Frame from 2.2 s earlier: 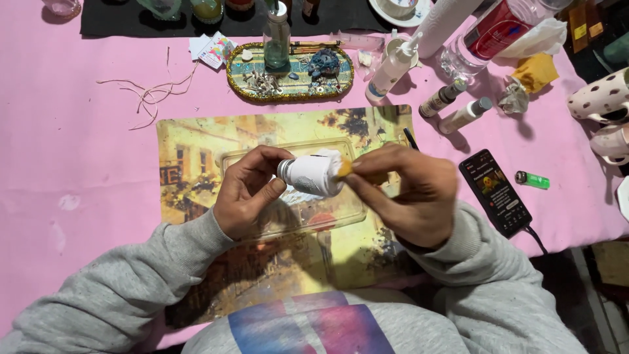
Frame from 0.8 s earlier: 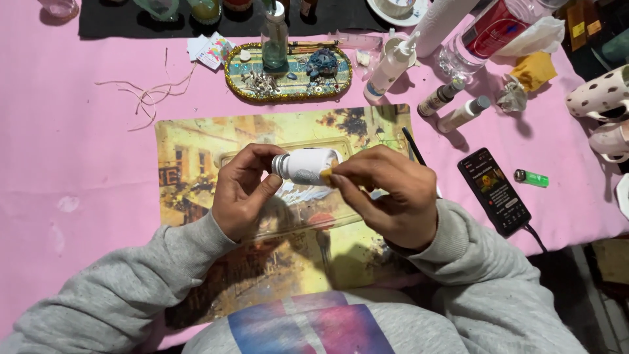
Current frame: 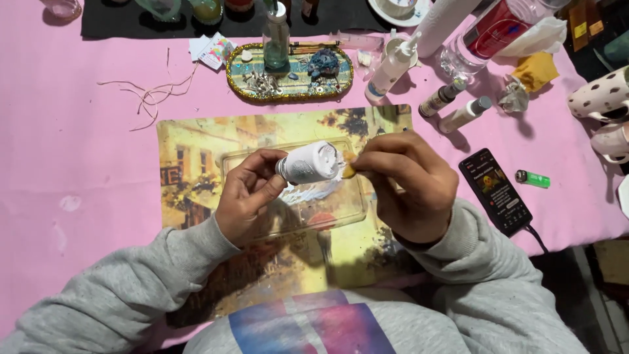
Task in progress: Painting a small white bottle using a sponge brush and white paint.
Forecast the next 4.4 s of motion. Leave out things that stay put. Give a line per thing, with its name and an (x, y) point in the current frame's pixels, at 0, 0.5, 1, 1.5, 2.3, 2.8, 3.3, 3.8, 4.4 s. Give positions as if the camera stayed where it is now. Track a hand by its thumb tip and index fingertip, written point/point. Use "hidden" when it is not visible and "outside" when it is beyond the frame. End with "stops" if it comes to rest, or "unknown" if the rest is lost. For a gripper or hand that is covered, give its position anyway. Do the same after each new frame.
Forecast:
small white bottle: (309, 163) (310, 166) (311, 169) (310, 169) (313, 176) (311, 174) (313, 173) (313, 174) (311, 182)
yellow sponge brush: (349, 170) (339, 172) (332, 172) (331, 174) (357, 173) (337, 172) (342, 175) (359, 167) (346, 174)
left hand: (283, 181)/(288, 159) (285, 185)/(291, 165) (285, 190)/(296, 168) (287, 185)/(303, 171) (286, 190)/(307, 178) (286, 187)/(301, 172) (287, 186)/(297, 169) stops
right hand: (365, 165)/(359, 156) (360, 172)/(348, 169) (353, 174)/(337, 166) (351, 173)/(339, 169) (375, 166)/(368, 167) (356, 173)/(343, 166) (372, 182)/(351, 171) (367, 164)/(380, 161) (356, 175)/(361, 166)

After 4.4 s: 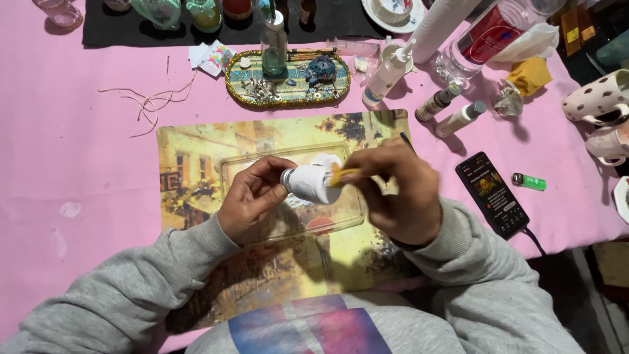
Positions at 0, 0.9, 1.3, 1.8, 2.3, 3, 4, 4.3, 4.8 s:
small white bottle: (311, 183) (306, 185) (308, 183) (312, 184) (314, 177) (306, 167) (305, 173) stops
yellow sponge brush: (345, 175) (347, 187) (369, 173) (372, 165) (365, 170) (347, 171) (339, 165) (352, 164) (348, 176)
left hand: (287, 191)/(293, 171) (281, 191)/(279, 162) (279, 190)/(280, 160) (287, 194)/(298, 173) (289, 200)/(308, 182) (284, 188)/(289, 169) (283, 187)/(280, 162) stops
right hand: (355, 176)/(360, 167) (351, 186)/(356, 177) (377, 171)/(407, 166) (375, 165)/(415, 157) (370, 172)/(400, 159) (343, 170)/(371, 159) (341, 170)/(362, 159) (352, 167)/(374, 158) (347, 178)/(367, 168)

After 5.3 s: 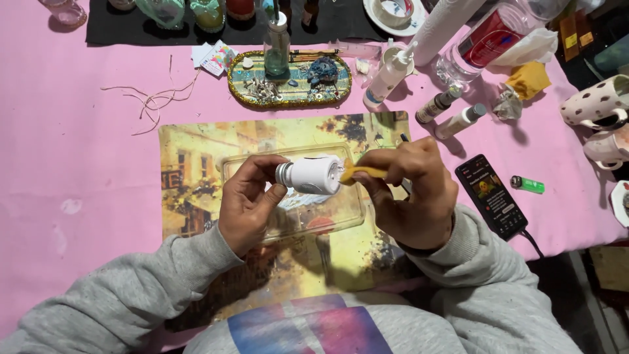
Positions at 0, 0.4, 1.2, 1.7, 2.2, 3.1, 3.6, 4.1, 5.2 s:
small white bottle: (310, 175) (308, 173) (310, 172) (309, 181) (312, 196) (319, 196) (318, 192) (314, 190) (308, 202)
yellow sponge brush: (360, 172) (344, 180) (370, 163) (369, 181) (367, 206) (352, 206) (346, 192) (348, 192) (365, 189)
left hand: (285, 187)/(284, 164) (285, 186)/(284, 163) (285, 188)/(291, 167) (283, 190)/(299, 172) (281, 192)/(304, 179) (285, 191)/(306, 184) (288, 195)/(306, 185) (286, 190)/(304, 178) (282, 199)/(315, 198)
right hand: (362, 170)/(385, 175) (350, 181)/(368, 181) (367, 166)/(406, 159) (368, 182)/(410, 182) (376, 214)/(405, 191) (366, 208)/(366, 195) (356, 199)/(359, 180) (353, 198)/(358, 179) (362, 200)/(406, 183)

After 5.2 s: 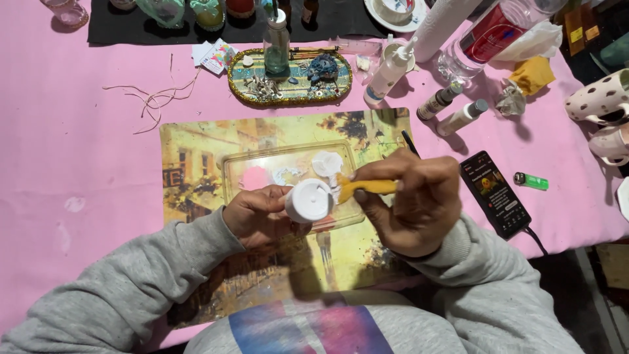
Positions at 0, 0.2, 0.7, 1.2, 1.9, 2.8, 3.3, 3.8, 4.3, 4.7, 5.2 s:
small white bottle: (309, 201) (314, 202) (315, 196) (315, 200) (316, 198) (313, 187) (311, 198) (306, 209) (310, 199) (313, 196) (308, 195)
yellow sponge brush: (364, 187) (340, 184) (358, 171) (344, 183) (344, 200) (364, 177) (356, 177) (349, 201) (327, 203) (353, 186) (325, 192)
left hand: (282, 198)/(315, 197) (287, 201)/(318, 201) (286, 199)/(314, 192) (286, 198)/(314, 190) (286, 192)/(307, 188) (283, 188)/(305, 180) (281, 193)/(306, 184) (280, 202)/(312, 194) (285, 192)/(307, 185) stops
right hand: (361, 198)/(405, 181) (343, 196)/(374, 177) (357, 176)/(392, 156) (345, 189)/(373, 167) (351, 205)/(349, 185) (374, 181)/(395, 165) (365, 189)/(366, 176) (359, 211)/(367, 196) (335, 209)/(341, 200) (362, 195)/(372, 188) (335, 198)/(340, 193)

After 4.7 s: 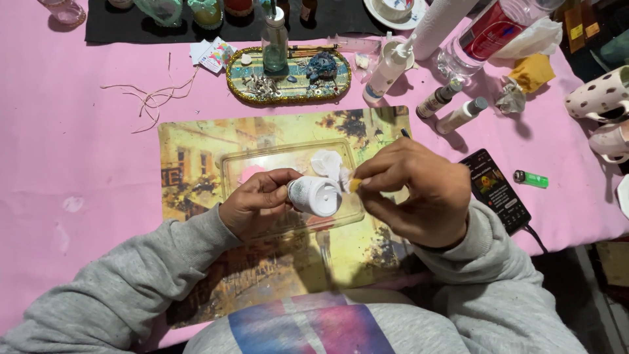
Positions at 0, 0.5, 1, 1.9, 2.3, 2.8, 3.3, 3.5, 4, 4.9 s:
small white bottle: (313, 195) (308, 193) (298, 204) (308, 193) (312, 193) (305, 205) (302, 196) (276, 136) (280, 131) (282, 133)
yellow sponge brush: (354, 184) (325, 190) (352, 189) (324, 191) (332, 186) (377, 165) (340, 155) (341, 165) (330, 147) (330, 162)
left hand: (283, 189)/(304, 180) (283, 190)/(305, 182) (271, 198)/(311, 189) (286, 189)/(307, 183) (288, 194)/(308, 189) (276, 204)/(311, 190) (270, 193)/(297, 179) (252, 148)/(272, 142) (256, 145)/(275, 142) (259, 146)/(277, 141)
right hand: (362, 193)/(372, 186) (335, 197)/(340, 192) (361, 197)/(372, 187) (333, 201)/(336, 194) (335, 195)/(347, 189) (381, 177)/(391, 161) (350, 159)/(343, 152) (350, 167)/(346, 160) (333, 147)/(332, 141) (335, 159)/(334, 153)

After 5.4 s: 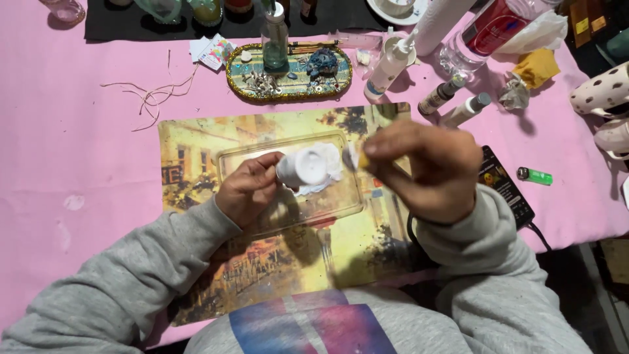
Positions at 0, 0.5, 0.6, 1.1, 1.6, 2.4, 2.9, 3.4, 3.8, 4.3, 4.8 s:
small white bottle: (302, 168) (313, 181) (311, 179) (314, 179) (313, 183) (312, 199) (312, 195) (296, 204) (305, 206) (313, 197) (311, 194)
yellow sponge brush: (362, 158) (341, 177) (330, 180) (339, 171) (344, 179) (344, 181) (334, 188) (355, 178) (340, 195) (330, 195) (352, 176)
left hand: (271, 170)/(288, 158) (284, 181)/(300, 169) (284, 179)/(299, 168) (285, 181)/(299, 169) (285, 183)/(300, 172) (282, 195)/(304, 187) (286, 192)/(304, 183) (269, 200)/(310, 192) (274, 197)/(310, 189) (284, 195)/(311, 188) (280, 191)/(303, 183)
right hand: (368, 163)/(372, 148) (355, 181)/(347, 174) (345, 185)/(333, 178) (355, 175)/(348, 168) (358, 181)/(359, 175) (351, 190)/(362, 181) (347, 198)/(355, 189) (363, 189)/(376, 176) (354, 207)/(356, 189) (342, 200)/(342, 193) (362, 184)/(362, 165)

